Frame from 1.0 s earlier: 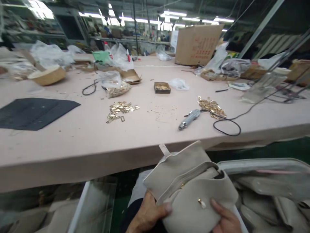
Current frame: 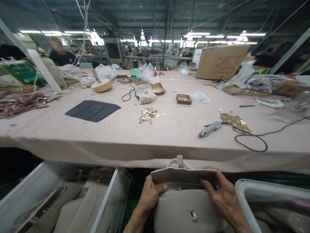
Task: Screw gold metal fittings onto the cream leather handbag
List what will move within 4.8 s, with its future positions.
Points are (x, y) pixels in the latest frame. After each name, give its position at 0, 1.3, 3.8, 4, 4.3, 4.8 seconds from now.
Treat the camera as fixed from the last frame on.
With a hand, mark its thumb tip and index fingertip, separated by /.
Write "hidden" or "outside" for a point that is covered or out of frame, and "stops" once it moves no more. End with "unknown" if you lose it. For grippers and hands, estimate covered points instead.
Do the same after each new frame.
cream leather handbag: (186, 202) (191, 181) hidden hidden (195, 200) (193, 227)
gold metal clasp plate: hidden hidden hidden (255, 125) (240, 145) (197, 201)
left hand: (166, 186)/(163, 173) (177, 148)/(177, 162) unknown
right hand: (204, 179)/(205, 170) (200, 169)/(198, 165) (248, 126)/(248, 125) (256, 122)/(255, 121) unknown

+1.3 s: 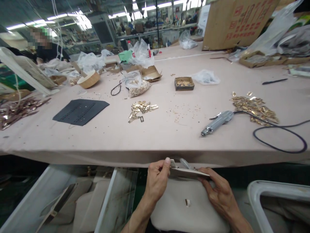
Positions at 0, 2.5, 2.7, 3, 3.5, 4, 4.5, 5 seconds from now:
cream leather handbag: (186, 201) hidden hidden (191, 228) outside outside outside outside
gold metal clasp plate: hidden hidden (287, 116) (260, 150) outside outside outside outside
right hand: (201, 179)/(198, 174) (275, 116)/(274, 114) (290, 110)/(289, 109) unknown

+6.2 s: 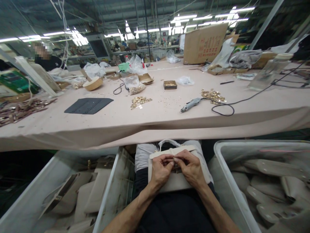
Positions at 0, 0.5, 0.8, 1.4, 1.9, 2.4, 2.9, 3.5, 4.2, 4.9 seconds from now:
cream leather handbag: (177, 177) (172, 176) (173, 167) (174, 153) (175, 142) (180, 152) (177, 152) (165, 147) (163, 139) (160, 133)
gold metal clasp plate: (174, 160) (170, 157) (171, 149) (172, 136) (173, 127) (177, 131) (175, 132) (165, 131) stops

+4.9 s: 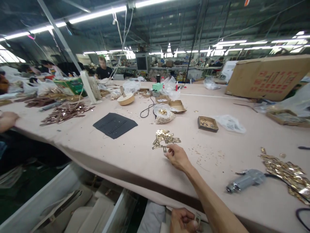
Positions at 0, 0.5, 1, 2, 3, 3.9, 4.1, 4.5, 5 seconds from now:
cream leather handbag: (186, 223) (190, 228) outside outside outside outside outside outside outside
gold metal clasp plate: (197, 220) (199, 221) (200, 222) (203, 210) (202, 217) (204, 217) (203, 217) (203, 217) (202, 214)
gold slotted backing plate: (165, 150) (165, 147) (177, 160) (205, 211) (202, 216) (203, 218) (203, 217) stops
right hand: (167, 154)/(166, 147) (166, 150)/(167, 147) (177, 164)/(178, 157) (209, 210)/(205, 208) (208, 215)/(205, 212) (211, 220)/(204, 210) (211, 221)/(203, 210) (211, 221)/(203, 210) (203, 209)/(205, 216)

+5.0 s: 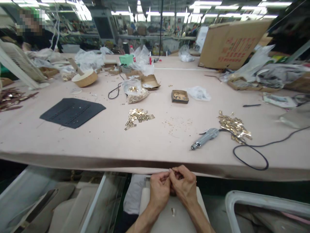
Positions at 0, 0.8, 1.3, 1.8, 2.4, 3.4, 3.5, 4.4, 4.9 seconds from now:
cream leather handbag: (173, 214) (175, 199) (174, 200) (175, 196) (172, 187) stops
grey corded electric screwdriver: (205, 138) (208, 137) (211, 142) (204, 129) (204, 128) (207, 129) stops
gold slotted backing plate: (171, 173) (170, 172) (169, 172) (169, 171) (168, 168) stops
left hand: (175, 172)/(178, 173) (171, 172)/(171, 173) (172, 173)/(171, 173) (171, 172)/(171, 172) (169, 168)/(170, 169) stops
right hand: (172, 169)/(173, 172) (204, 135)/(213, 135) (210, 134)/(210, 133) (204, 118)/(204, 122) (204, 118)/(203, 121) (208, 118)/(206, 122) (208, 118)/(206, 122) (210, 119)/(207, 123) (211, 120)/(208, 123)

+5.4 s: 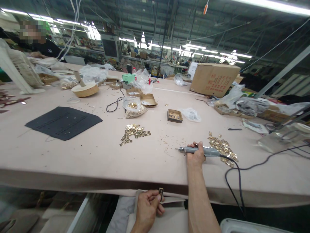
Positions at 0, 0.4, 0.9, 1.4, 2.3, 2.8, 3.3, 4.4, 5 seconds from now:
cream leather handbag: (167, 219) (168, 220) outside outside outside outside outside outside outside
grey corded electric screwdriver: (200, 151) (202, 154) (200, 175) (194, 184) (197, 189) (197, 191) (200, 192) (202, 196) (197, 198)
gold metal clasp plate: (161, 193) (161, 192) (163, 193) (162, 197) (165, 201) stops
gold slotted backing plate: (161, 192) (161, 192) (163, 192) (163, 196) (165, 200) stops
left hand: (162, 193)/(162, 195) (163, 193)/(162, 194) (165, 191)/(165, 196) (164, 195)/(165, 201) (167, 197)/(168, 204) (166, 197)/(167, 204) (166, 197)/(167, 204) (166, 199)/(168, 206) (168, 204)/(169, 208)
right hand: (201, 141)/(199, 145) (202, 145)/(201, 148) (203, 166)/(202, 168) (195, 176)/(193, 177) (197, 181)/(195, 182) (197, 182)/(194, 183) (195, 184)/(195, 189) (195, 185)/(195, 190) (176, 190)/(180, 198)

